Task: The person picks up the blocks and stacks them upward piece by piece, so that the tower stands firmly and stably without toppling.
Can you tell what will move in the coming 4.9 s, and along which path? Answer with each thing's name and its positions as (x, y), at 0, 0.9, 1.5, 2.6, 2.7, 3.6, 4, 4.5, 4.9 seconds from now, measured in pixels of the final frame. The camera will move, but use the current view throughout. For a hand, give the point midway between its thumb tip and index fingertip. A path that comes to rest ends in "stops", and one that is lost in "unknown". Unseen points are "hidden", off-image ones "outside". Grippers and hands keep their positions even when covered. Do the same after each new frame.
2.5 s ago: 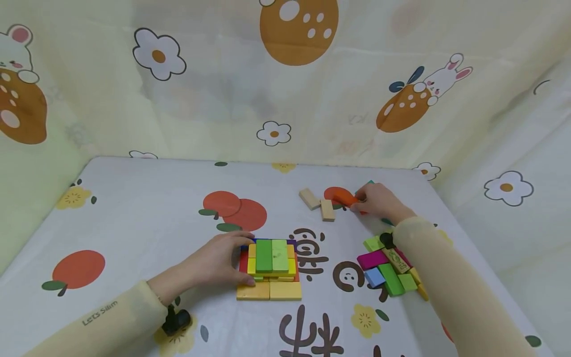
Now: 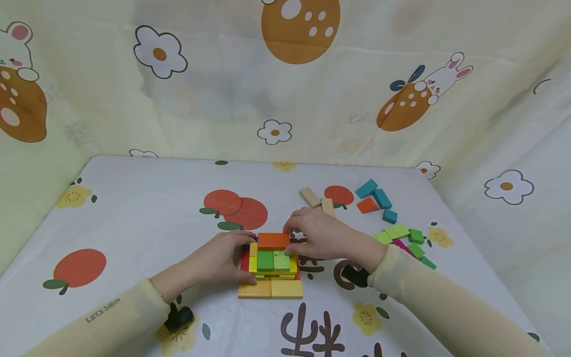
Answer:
light green rectangular block: (396, 231) (396, 231) (396, 231) (284, 256) (280, 257) (274, 258) stops
right hand: (294, 242) (391, 213) (406, 230) (306, 254) (302, 255) (294, 250) (293, 250) (293, 251) (304, 235)

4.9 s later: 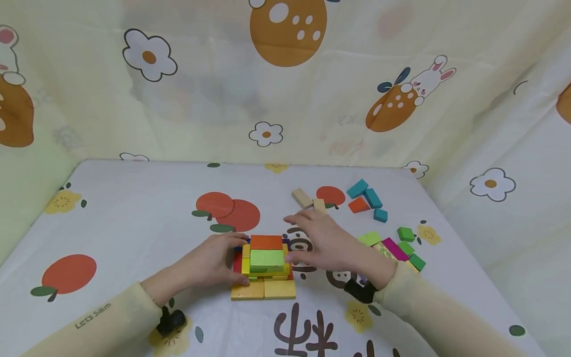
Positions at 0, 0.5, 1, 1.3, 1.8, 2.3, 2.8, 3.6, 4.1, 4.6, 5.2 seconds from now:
light green rectangular block: (369, 239) (368, 240) (356, 235) (348, 238) (293, 232) (270, 236) stops
magenta rectangular block: (365, 255) (365, 255) (365, 255) (365, 255) (365, 255) (365, 255) (365, 255) (365, 255) (364, 256) (355, 250) (290, 250)
right hand: (296, 235) (376, 231) (367, 233) (361, 237) (313, 234) (289, 239) (286, 241) (363, 239) (378, 252) (371, 249) (312, 253)

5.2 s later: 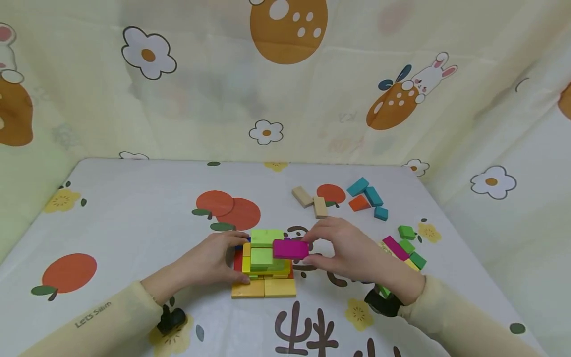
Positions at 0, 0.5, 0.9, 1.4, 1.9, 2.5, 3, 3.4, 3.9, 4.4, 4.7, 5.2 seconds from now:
magenta rectangular block: (291, 249) (272, 252) (269, 253) stops
green rectangular block: (385, 278) (385, 278) (385, 278) (385, 278) (385, 278) (385, 278) (382, 283) (378, 294) (359, 306) (291, 231) (273, 232) (268, 234)
right hand: (313, 251) (294, 253) (292, 254) (287, 244) (286, 245) (370, 257) (382, 283) (380, 295) (374, 300) (314, 237) (294, 234) (288, 235)

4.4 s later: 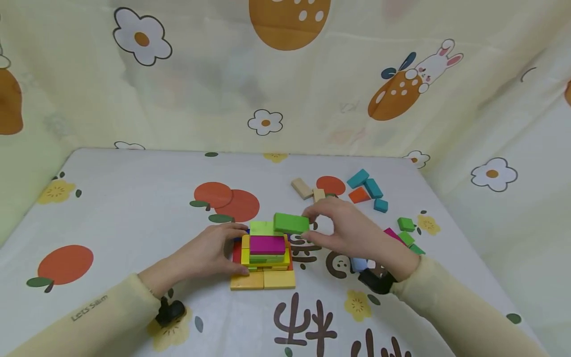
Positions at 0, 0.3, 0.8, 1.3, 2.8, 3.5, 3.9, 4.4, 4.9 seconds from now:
green rectangular block: (291, 223) (273, 223) (268, 225) stops
magenta rectangular block: hidden hidden hidden hidden (394, 240) (374, 235) (374, 235) (350, 220) (276, 240)
right hand: (314, 229) (294, 226) (288, 227) (288, 225) (404, 240) (381, 236) (388, 237) (367, 227) (299, 240)

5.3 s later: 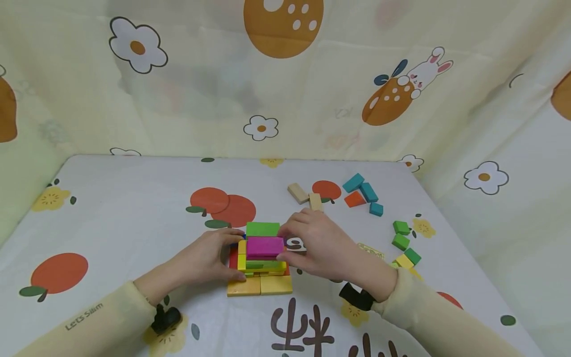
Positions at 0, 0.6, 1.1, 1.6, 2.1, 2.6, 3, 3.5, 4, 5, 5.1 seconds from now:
left hand: (256, 256) (256, 256) (256, 256) (256, 256) (256, 256) (257, 256) (262, 238) (264, 241) (264, 243) (259, 254) (259, 254)
right hand: (288, 247) (277, 239) (278, 239) (283, 239) stops

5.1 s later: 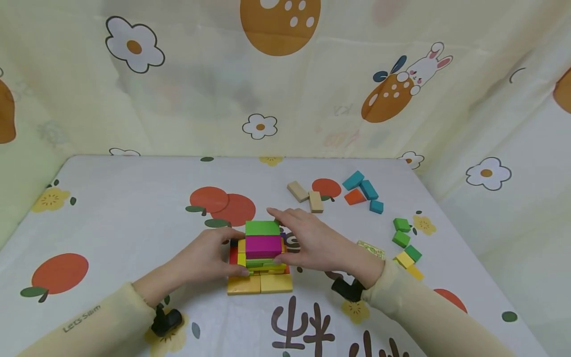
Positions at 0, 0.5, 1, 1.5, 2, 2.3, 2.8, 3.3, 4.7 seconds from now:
teal rectangular block: (368, 189) (368, 189) (368, 189) (370, 188) (383, 199) (385, 199) (382, 186) (344, 175) (261, 224)
right hand: (281, 234) (285, 235) (385, 186) (382, 193) (395, 204) (396, 205) (393, 194) (362, 188) (284, 228)

